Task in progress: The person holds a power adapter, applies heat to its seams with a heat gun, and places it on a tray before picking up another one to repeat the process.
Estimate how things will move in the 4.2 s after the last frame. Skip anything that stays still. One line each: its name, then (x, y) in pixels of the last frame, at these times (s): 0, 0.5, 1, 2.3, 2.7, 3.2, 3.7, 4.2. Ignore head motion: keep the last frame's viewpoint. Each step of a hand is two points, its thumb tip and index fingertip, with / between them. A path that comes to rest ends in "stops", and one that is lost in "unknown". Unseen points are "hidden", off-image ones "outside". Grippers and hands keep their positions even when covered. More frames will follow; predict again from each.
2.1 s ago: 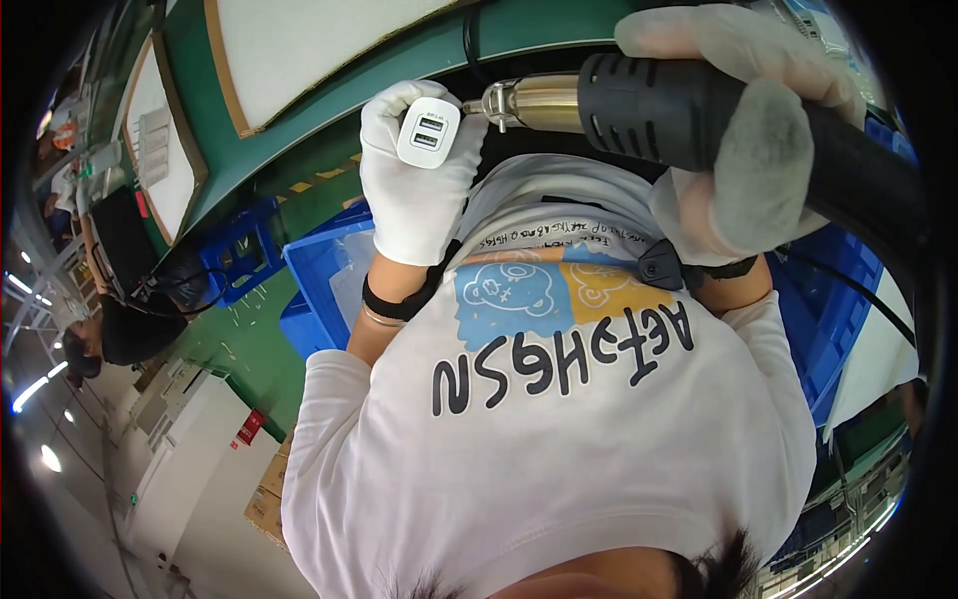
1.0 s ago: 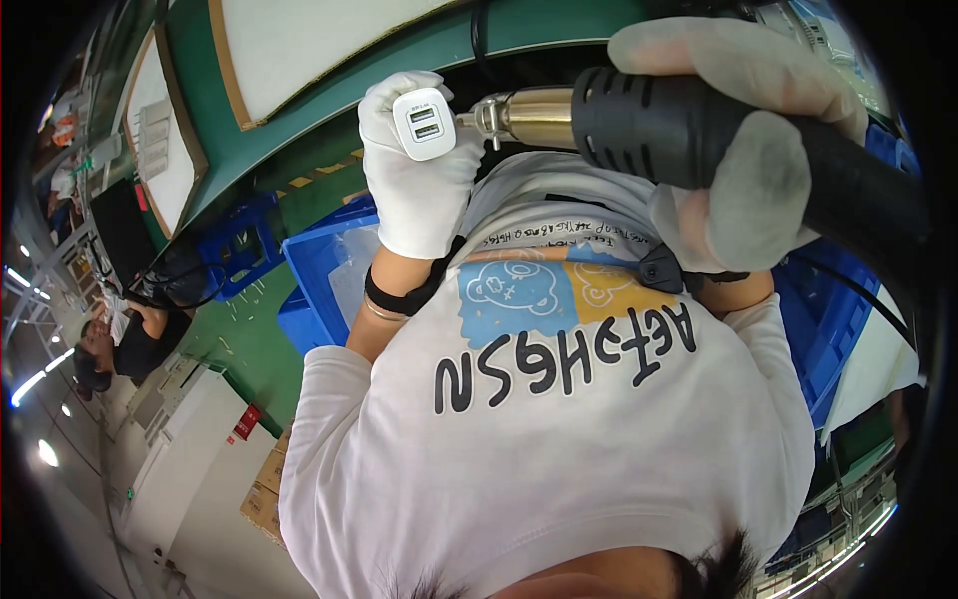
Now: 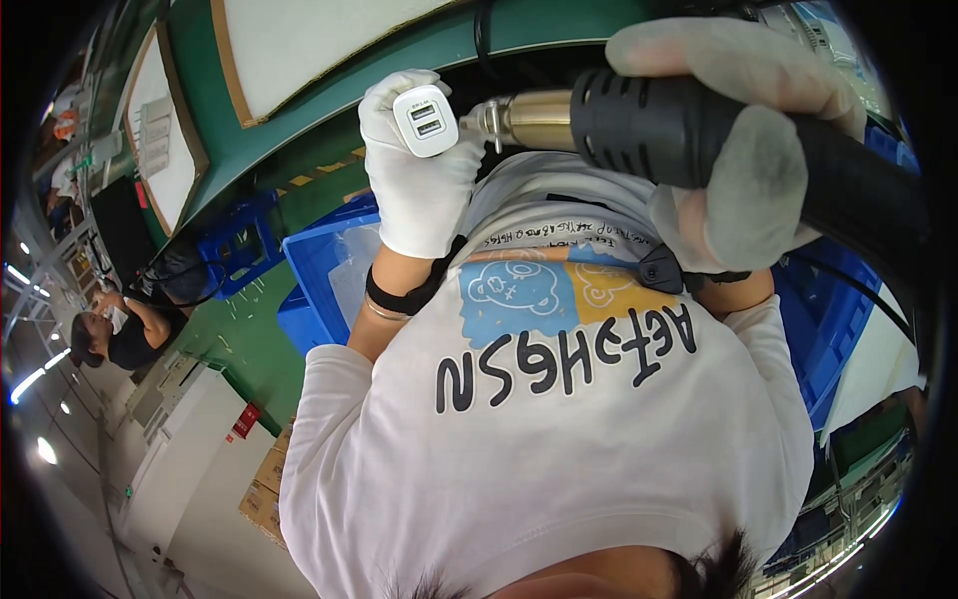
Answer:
black heat gun with metal nozzle: (678, 130) (688, 134) (666, 152) (653, 74) (581, 117) (719, 93) (751, 117) (619, 122)
white dual-USB power adapter: (425, 121) (426, 122) (422, 122) (394, 112) (395, 108) (395, 108) (415, 105) (399, 101)
left hand: (484, 127)/(421, 84) (485, 127)/(419, 84) (475, 122)/(415, 83) (458, 114)/(402, 71) (450, 106)/(385, 67) (333, 83)/(437, 65) (441, 109)/(401, 54) (454, 120)/(369, 67)
right hand: (687, 90)/(647, 66) (668, 89)/(632, 18) (670, 166)/(669, 48) (696, 45)/(688, 10) (613, 170)/(590, 71) (809, 117)/(723, 16) (847, 168)/(762, 40) (727, 284)/(698, 52)

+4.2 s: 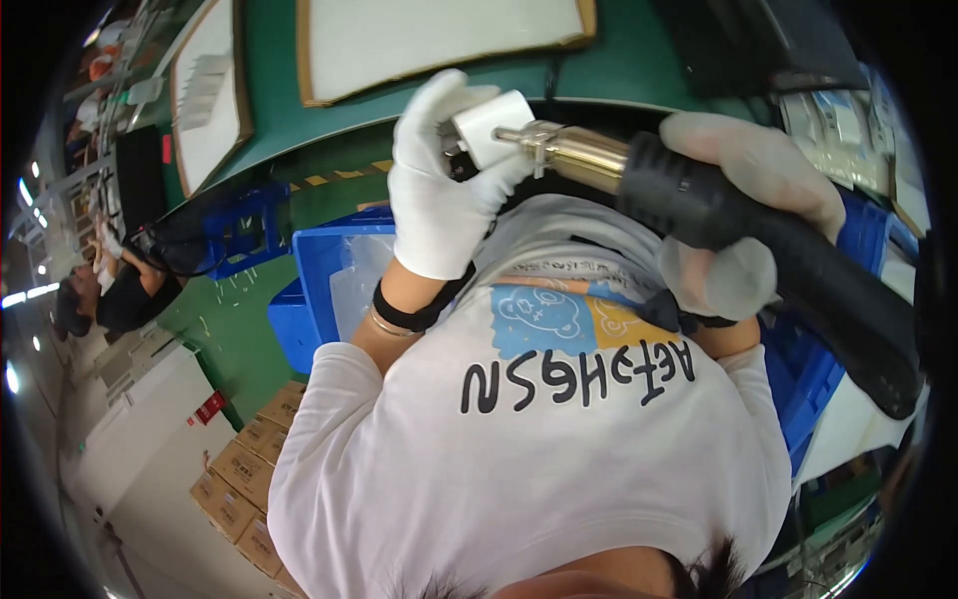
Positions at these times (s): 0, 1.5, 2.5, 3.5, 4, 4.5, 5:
black heat gun with metal nozzle: (700, 204) (781, 278) (804, 271) (757, 290) (748, 274) (726, 274) (726, 283)
white dual-USB power adapter: hidden outside outside (535, 183) stops
left hand: (533, 159)/(476, 90) outside outside (573, 210)/(557, 150) (555, 200)/(552, 148) stops
right hand: (752, 318)/(757, 167) (784, 317)/(809, 233) (812, 301)/(837, 240) (805, 365)/(800, 257) (786, 349)/(775, 231) (755, 345)/(779, 238) (716, 342)/(762, 235)

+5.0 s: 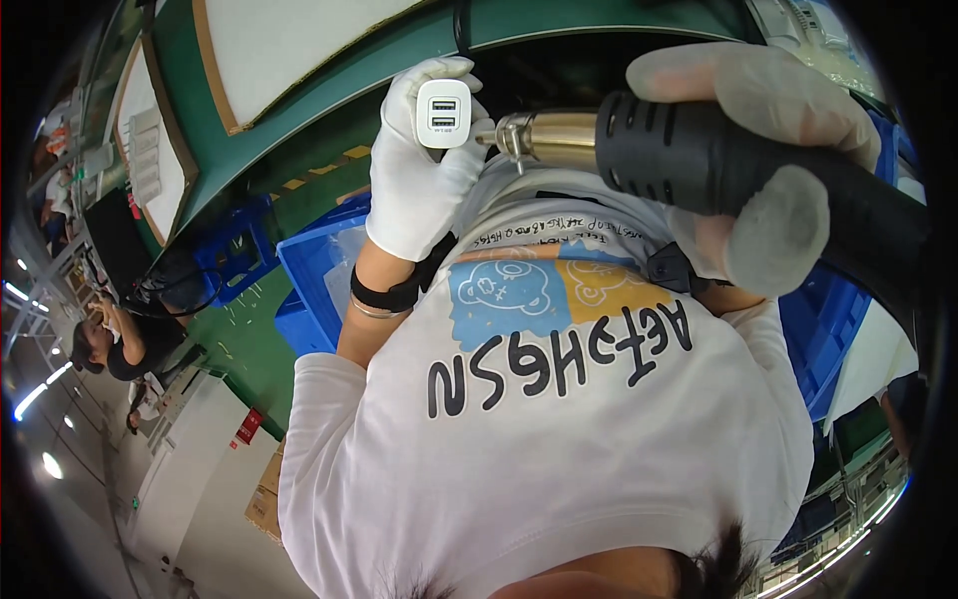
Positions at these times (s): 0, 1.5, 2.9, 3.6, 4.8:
black heat gun with metal nozzle: (700, 156) (701, 138) (638, 116) (665, 92) (675, 134)
left hand: (486, 135)/(460, 70) (485, 131)/(433, 59) (460, 138)/(437, 65) (465, 134)/(447, 62) (356, 74)/(443, 51)
right hand: (708, 256)/(735, 68) (800, 237)/(757, 50) (758, 212)/(741, 29) (747, 115)/(730, 32) (797, 220)/(710, 54)

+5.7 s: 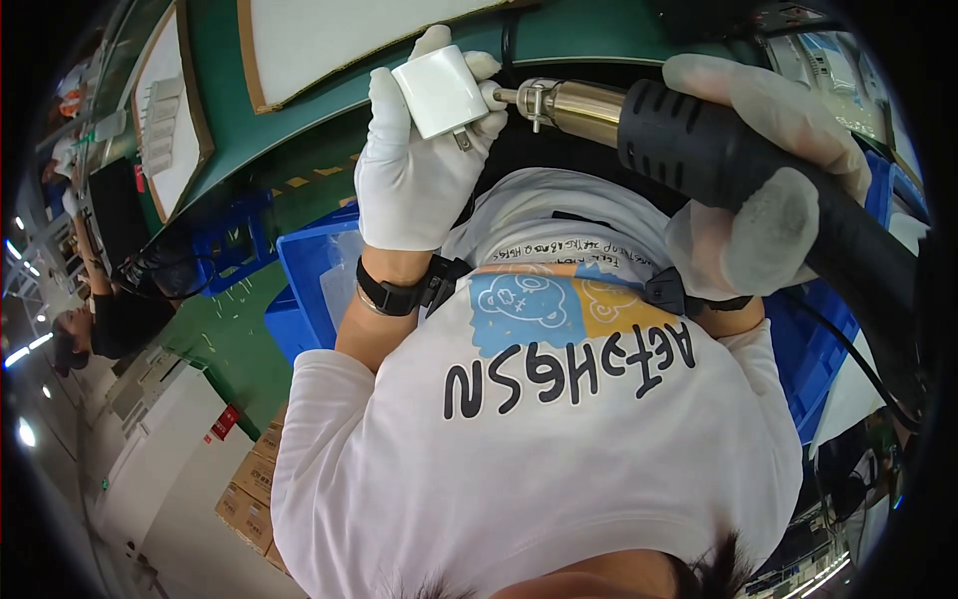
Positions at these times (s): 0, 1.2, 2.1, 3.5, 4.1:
black heat gun with metal nozzle: (709, 153) (682, 154) (675, 143) (773, 168) (758, 126)
white dual-USB power adapter: (440, 93) (444, 94) (446, 94) (451, 98) (410, 117)
left hand: (356, 84)/(442, 34) (363, 80)/(448, 39) (371, 78)/(454, 41) (506, 121)/(431, 67) (443, 138)/(378, 92)
right hand: (774, 246)/(747, 90) (721, 193)/(695, 75) (724, 176)/(694, 70) (846, 244)/(799, 106) (845, 257)/(790, 85)

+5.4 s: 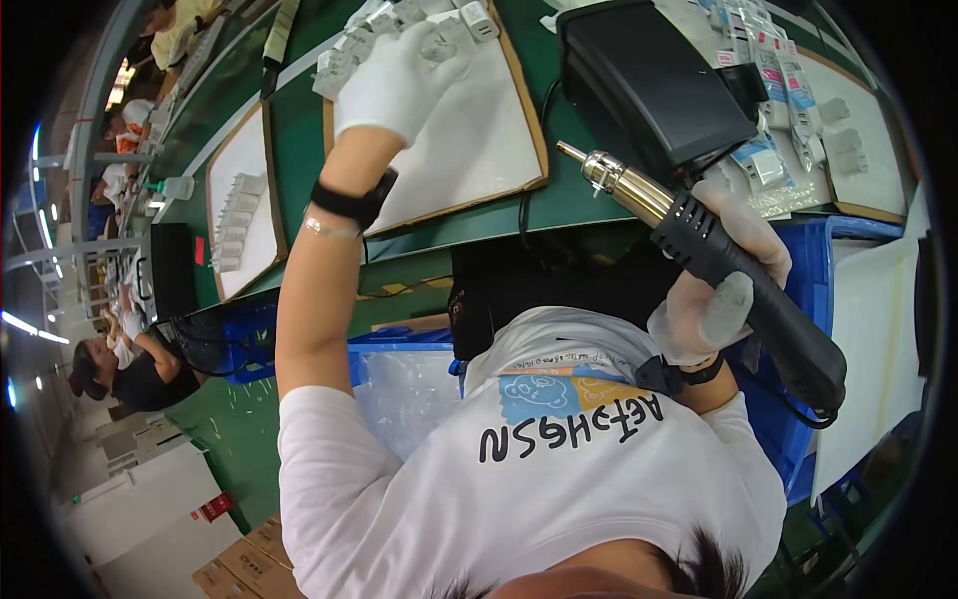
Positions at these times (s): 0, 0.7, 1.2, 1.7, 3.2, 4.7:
black heat gun with metal nozzle: (716, 255) (719, 263) (685, 253) (683, 264) (647, 269) (660, 269)
white dual-USB power adapter: (440, 43) (443, 89) (480, 243) (510, 261) (503, 258) hidden
left hand: (442, 70)/(426, 39) (459, 110)/(435, 74) (515, 272)/(484, 209) (535, 291)/(517, 229) (525, 285)/(511, 230) unknown
right hand: (735, 290)/(738, 221) (745, 295)/(754, 230) (754, 283)/(724, 205) (747, 287)/(708, 219) (697, 248)/(684, 192) (725, 245)/(697, 216)

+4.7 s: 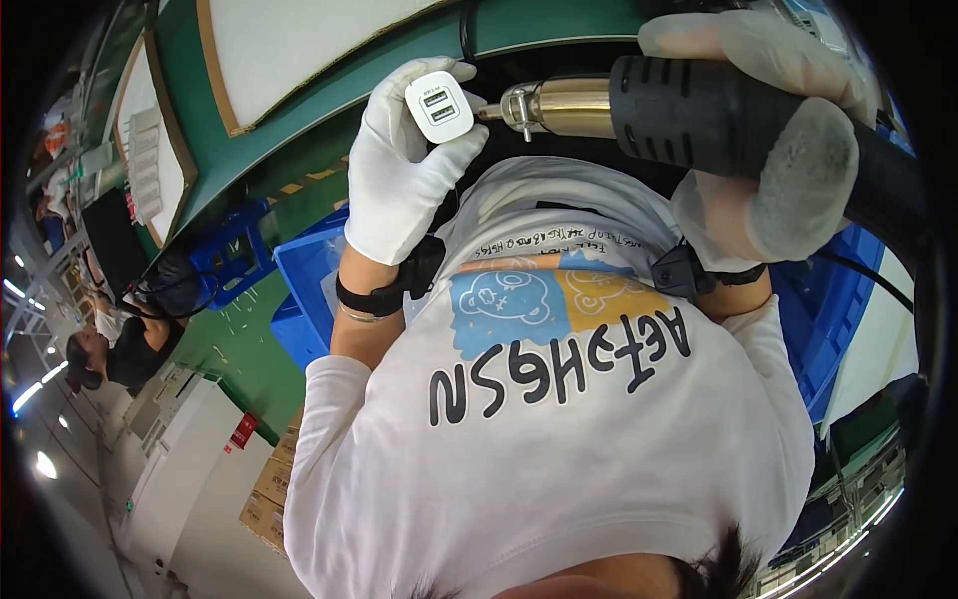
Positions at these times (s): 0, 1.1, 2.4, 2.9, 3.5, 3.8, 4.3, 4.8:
black heat gun with metal nozzle: (716, 117) (717, 105) (685, 108) (688, 108) (694, 114) (679, 129) (654, 140) (666, 122)
white dual-USB power adapter: hidden (436, 107) (432, 115) (427, 116) (427, 116) (430, 123) (420, 124) (420, 121)
right hand: (842, 115)/(792, 40) (781, 123)/(750, 2) (714, 88)/(667, 32) (781, 190)/(727, 20) (776, 124)/(707, 39) (774, 147)/(694, 38) (734, 188)/(659, 49) (697, 193)/(682, 59)

